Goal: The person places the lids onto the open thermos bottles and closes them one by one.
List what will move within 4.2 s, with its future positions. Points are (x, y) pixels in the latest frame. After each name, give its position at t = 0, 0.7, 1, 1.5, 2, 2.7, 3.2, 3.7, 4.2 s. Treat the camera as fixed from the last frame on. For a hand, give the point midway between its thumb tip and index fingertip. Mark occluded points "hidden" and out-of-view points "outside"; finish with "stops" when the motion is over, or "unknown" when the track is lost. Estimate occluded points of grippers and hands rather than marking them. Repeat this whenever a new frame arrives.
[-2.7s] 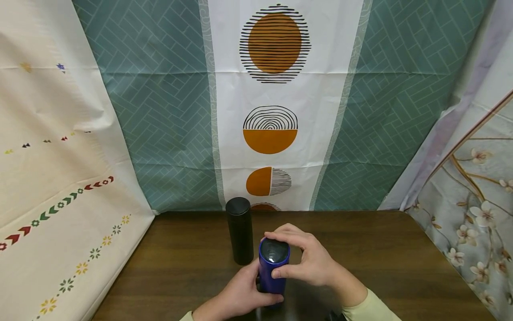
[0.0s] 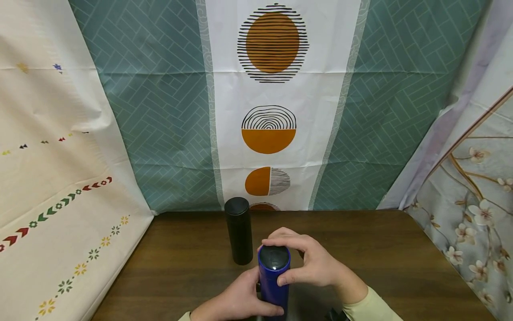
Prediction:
blue thermos lid with black top: (274, 260) (274, 257) (274, 256) (272, 257) (275, 254) (293, 235) (300, 226) (307, 219) (312, 212)
blue thermos bottle body: (274, 292) (273, 287) (272, 286) (272, 286) (274, 284) (290, 264) (297, 254) (303, 246) (308, 238)
left hand: (281, 291) (280, 285) (280, 281) (280, 281) (282, 281) (297, 261) (302, 252) (308, 246) (313, 239)
right hand: (269, 263) (268, 258) (267, 258) (267, 259) (269, 256) (287, 236) (295, 228) (302, 220) (307, 212)

